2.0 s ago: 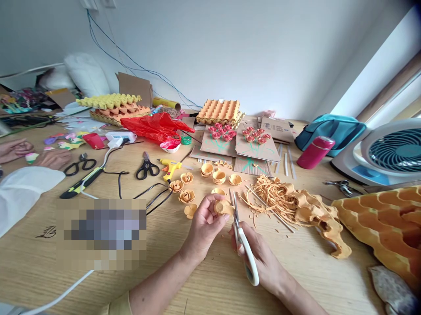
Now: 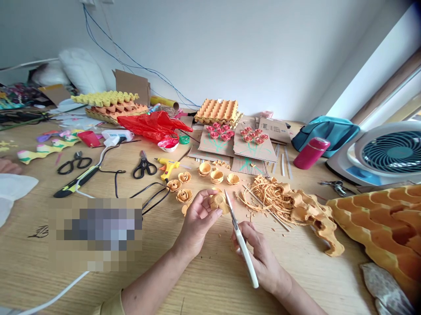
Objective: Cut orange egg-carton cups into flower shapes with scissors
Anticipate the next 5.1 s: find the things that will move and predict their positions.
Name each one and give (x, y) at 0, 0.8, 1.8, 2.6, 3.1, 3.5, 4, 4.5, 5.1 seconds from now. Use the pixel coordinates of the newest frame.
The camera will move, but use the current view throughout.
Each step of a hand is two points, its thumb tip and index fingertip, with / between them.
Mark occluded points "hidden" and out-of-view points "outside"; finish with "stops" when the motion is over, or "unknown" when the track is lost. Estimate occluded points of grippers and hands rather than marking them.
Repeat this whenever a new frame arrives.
white-handled scissors: (239, 234) (263, 211) (258, 212) (256, 215) (254, 215) (253, 218) (276, 225) (272, 224) (268, 228)
orange petal-cut carton cup: (218, 203) (238, 219) (205, 195) (205, 201) stops
orange petal-cut carton cup: (185, 210) (185, 210) hidden (192, 210) (192, 205) (190, 202) (188, 198) stops
left hand: (222, 209)/(216, 195) (238, 230)/(235, 205) (200, 198)/(202, 200) (186, 218)/(189, 215) (185, 211)/(187, 214) (200, 206)/(201, 209) (252, 222)/(258, 233) (259, 223)/(255, 236) (255, 223)/(257, 249)
right hand: (234, 243)/(238, 251) (246, 226)/(247, 215) (243, 227)/(245, 220) (241, 231)/(243, 223) (241, 232)/(244, 229) (242, 232)/(243, 230) (289, 236)/(263, 249) (290, 238)/(266, 251) (285, 243)/(263, 254)

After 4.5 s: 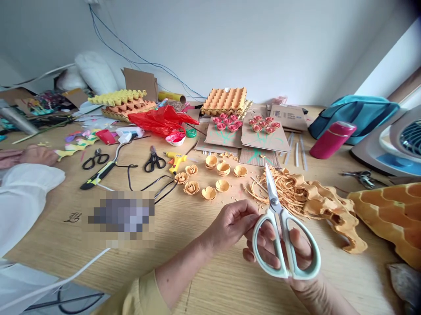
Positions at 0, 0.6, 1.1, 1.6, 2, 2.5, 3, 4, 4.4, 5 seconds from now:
white-handled scissors: (278, 217) (274, 220) (275, 219) (272, 218) (272, 219) (272, 217) (278, 218) (274, 200) (259, 212) (261, 221)
orange egg-carton cup: (222, 186) (222, 186) (222, 186) (222, 186) (222, 186) (222, 186) (224, 184) (244, 194) (239, 195) (235, 204)
left hand: (264, 215)/(260, 228) (260, 215)/(261, 240) (255, 219)/(259, 242) (255, 219)/(260, 243) (255, 217)/(259, 242) (248, 215)/(250, 235) (228, 193)/(227, 191) (238, 196)/(234, 197) (237, 195)/(233, 196) (230, 198)/(229, 202)
right hand: (297, 231)/(272, 244) (292, 236)/(269, 246) (297, 240)/(273, 248) (295, 238)/(269, 247) (294, 239)/(269, 249) (294, 237)/(270, 246) (285, 237)/(267, 235) (271, 207)/(260, 210) (253, 222)/(259, 225) (263, 221)/(255, 236)

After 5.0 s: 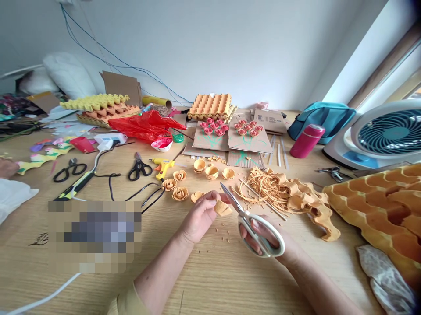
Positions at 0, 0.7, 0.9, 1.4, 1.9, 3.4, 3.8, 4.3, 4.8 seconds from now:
white-handled scissors: (249, 221) (242, 215) (242, 214) (242, 216) (242, 218) (241, 222) (241, 218) (251, 206) (252, 204)
orange egg-carton cup: (223, 207) (223, 199) (223, 198) (227, 205) (230, 206) (221, 205) (226, 208) (230, 217) (232, 222)
left hand: (218, 202)/(218, 205) (221, 198)/(221, 200) (221, 198)/(221, 200) (228, 203)/(228, 205) (230, 205)/(231, 209) (225, 207)/(223, 211) (225, 206)/(225, 207) (231, 214)/(230, 206) (242, 233)/(237, 212)
right hand: (250, 221)/(244, 237) (242, 223)/(250, 227) (243, 223)/(249, 224) (241, 225)/(245, 224) (242, 229)/(247, 227) (239, 234)/(252, 236) (241, 226)/(253, 233) (242, 219)/(246, 217) (239, 223)/(242, 214)

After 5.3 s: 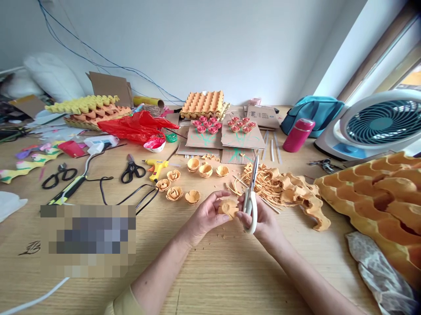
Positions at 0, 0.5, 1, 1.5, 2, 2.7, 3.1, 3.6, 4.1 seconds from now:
white-handled scissors: (251, 195) (248, 199) (236, 217) stops
orange egg-carton cup: (229, 208) (227, 205) (211, 193) (212, 192) (212, 195) (214, 197) (214, 197) (213, 194) (211, 193)
left hand: (233, 217)/(231, 196) (231, 213)/(231, 207) (214, 199)/(215, 194) (215, 198)/(213, 200) (220, 202)/(217, 206) (226, 204)/(226, 205) (225, 204)/(223, 208) (220, 202)/(219, 202) (216, 200)/(215, 202)
right hand: (235, 213)/(239, 202) (233, 217)/(238, 208) (238, 214)/(230, 233) (226, 225)/(232, 231) (228, 226)/(231, 231) (229, 229)/(231, 229) (229, 225)/(234, 230) (229, 226)/(235, 232) (229, 225)/(238, 233)

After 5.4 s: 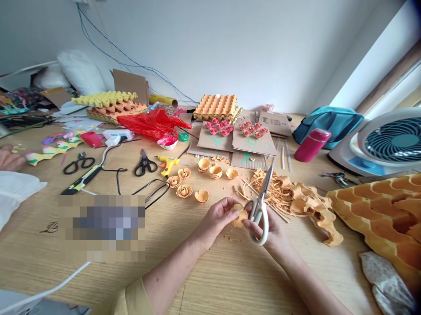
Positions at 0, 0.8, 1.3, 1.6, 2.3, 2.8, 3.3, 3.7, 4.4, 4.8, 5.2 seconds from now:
white-handled scissors: (261, 204) (259, 205) (253, 213) (253, 219) (253, 212) (245, 214) (243, 215) (244, 216) stops
orange egg-carton cup: (239, 216) (236, 218) (230, 213) (230, 215) (232, 205) (227, 201) (229, 204) (231, 206) (232, 208) (230, 207) (228, 206)
left hand: (242, 211)/(241, 208) (246, 219)/(241, 215) (230, 208)/(233, 199) (230, 209)/(237, 196) (234, 202)/(231, 200) (230, 199)/(227, 199) (231, 200)/(230, 202) (233, 202)/(233, 205) (232, 204)/(233, 205) stops
right hand: (242, 224)/(248, 212) (242, 223)/(247, 213) (254, 214)/(245, 225) (257, 213)/(248, 236) (249, 219)/(248, 228) (245, 221)/(254, 228) (242, 225)/(250, 225) (241, 227)/(246, 224) (243, 230)/(248, 230) stops

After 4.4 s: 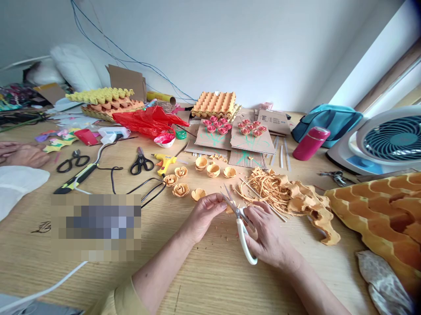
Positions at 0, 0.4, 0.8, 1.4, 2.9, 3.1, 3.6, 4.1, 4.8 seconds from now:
white-handled scissors: (241, 218) (241, 218) (241, 218) (241, 220) (244, 208) (248, 207) (260, 199) (257, 205) (240, 218)
orange egg-carton cup: (228, 207) (227, 207) (225, 205) (218, 203) (225, 212) (226, 214) (236, 212) (236, 207) (221, 194)
left hand: (229, 203)/(230, 204) (229, 203)/(230, 206) (230, 204)/(231, 208) (226, 203)/(221, 199) (235, 213)/(232, 204) (239, 221)/(236, 205) (243, 226)/(239, 196) (240, 219)/(241, 211) (225, 203)/(222, 206)
right hand: (240, 229)/(245, 230) (240, 230)/(247, 231) (238, 229)/(245, 229) (241, 231)/(248, 232) (245, 216)/(246, 213) (240, 217)/(244, 214) (246, 213)/(251, 207) (243, 214)/(250, 209) (233, 226)/(237, 230)

